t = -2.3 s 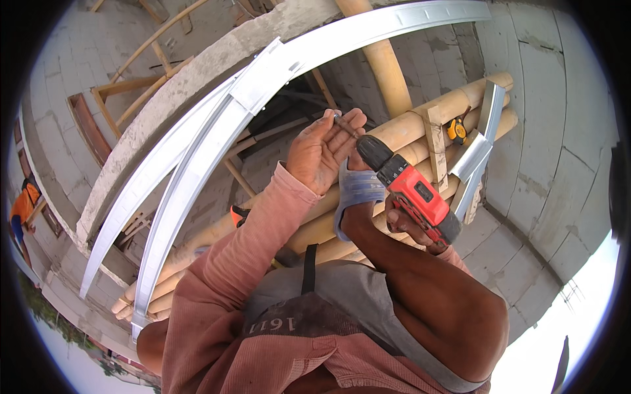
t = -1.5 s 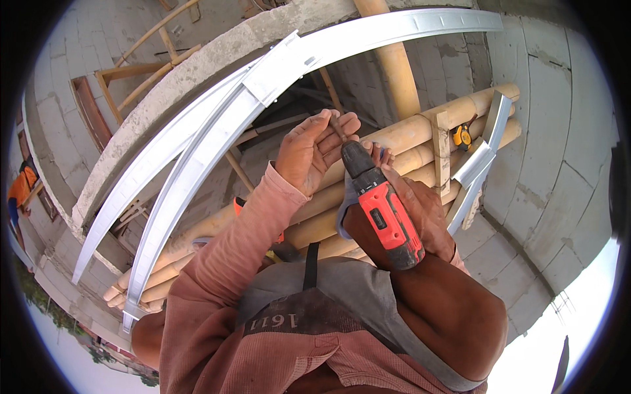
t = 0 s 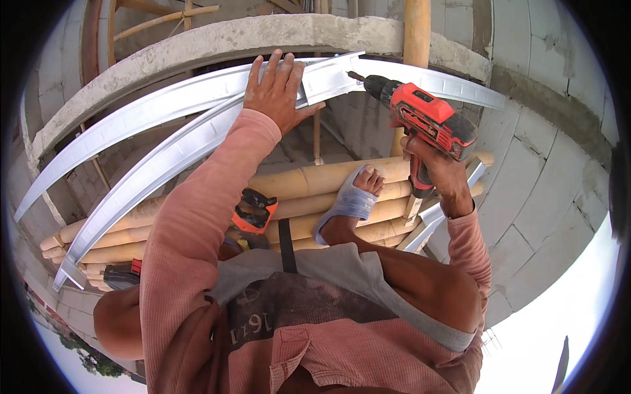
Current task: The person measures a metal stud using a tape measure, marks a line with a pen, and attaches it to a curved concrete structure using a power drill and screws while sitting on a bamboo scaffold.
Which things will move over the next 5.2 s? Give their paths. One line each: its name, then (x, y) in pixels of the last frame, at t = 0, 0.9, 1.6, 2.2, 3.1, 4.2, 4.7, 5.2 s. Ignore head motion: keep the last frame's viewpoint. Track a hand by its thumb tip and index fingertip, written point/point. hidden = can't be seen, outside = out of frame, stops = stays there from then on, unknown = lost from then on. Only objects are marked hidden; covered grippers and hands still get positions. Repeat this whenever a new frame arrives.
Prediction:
red and black cordless drill: (426, 118) (419, 97) (420, 84) stops
right hand: (408, 144)/(399, 122) (401, 121)/(400, 114) (406, 111)/(404, 101) (407, 115)/(408, 101) stops

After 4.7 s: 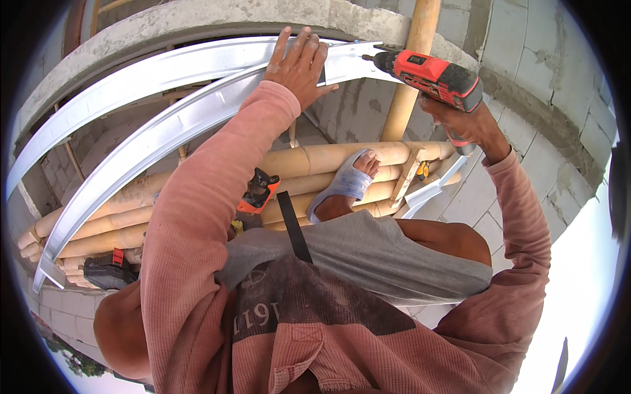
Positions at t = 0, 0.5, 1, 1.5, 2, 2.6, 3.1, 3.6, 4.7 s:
red and black cordless drill: (436, 81) (436, 80) (436, 80) (435, 81) (441, 80) (451, 101) (461, 169) (448, 187) (470, 234)
small silver screw: hidden hidden hidden hidden (360, 58) (366, 57) (443, 89) (435, 116) (493, 181)
right hand: (424, 104)/(423, 95) (424, 104)/(425, 96) (424, 104)/(425, 95) (423, 102)/(420, 92) (430, 104)/(420, 90) (436, 118)/(427, 100) (452, 179)/(450, 153) (442, 197)/(440, 172) (465, 241)/(471, 217)

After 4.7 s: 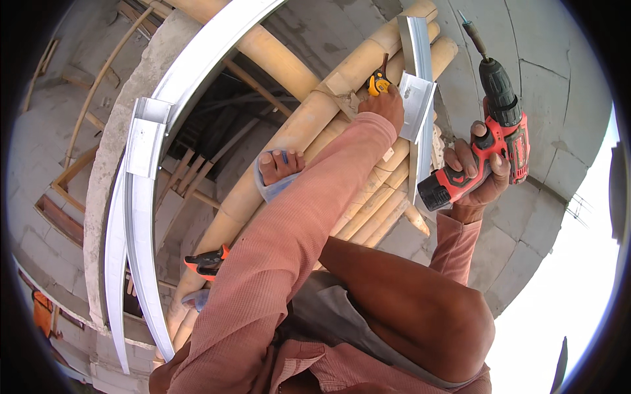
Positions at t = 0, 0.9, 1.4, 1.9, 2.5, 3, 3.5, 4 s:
red and black cordless drill: (501, 138) (283, 134) (234, 150) (186, 111) (149, 100) (144, 108) (145, 97) (130, 113)
short silver metal channel piece: (415, 106) (163, 144) (168, 142) (148, 158) (133, 162) stops
small silver screw: (462, 17) (163, 153) (146, 158) (143, 145) hidden hidden hidden hidden
left hand: (397, 103)/(384, 96) (197, 145)/(195, 152) (201, 141)/(202, 143) (187, 136)/(186, 127) (179, 120)/(177, 113) (174, 123)/(176, 115) (174, 119)/(178, 112) (172, 117)/(183, 114)
right hand: (497, 160)/(485, 104) (273, 183)/(261, 156) (229, 192)/(219, 169) (204, 161)/(205, 140) (168, 138)/(170, 102) (164, 143)/(162, 101) (162, 131)/(167, 92) (154, 143)/(154, 103)

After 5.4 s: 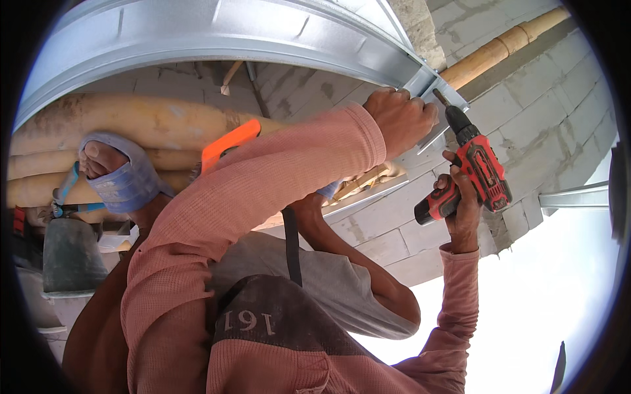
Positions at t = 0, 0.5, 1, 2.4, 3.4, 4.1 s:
red and black cordless drill: (476, 169) (476, 158) (472, 158) (471, 154) (461, 132) (473, 210)
short silver metal channel piece: (437, 103) (431, 113) stops
left hand: (424, 126)/(409, 115) (411, 97)/(421, 53) (408, 94)/(417, 54) (409, 98)/(419, 59) (403, 95)/(415, 46) (395, 78)/(423, 36)
right hand: (456, 168)/(457, 150) (455, 161)/(453, 155) (449, 162)/(448, 155) (450, 159)/(450, 152) (445, 150)/(445, 134) (465, 204)/(471, 192)

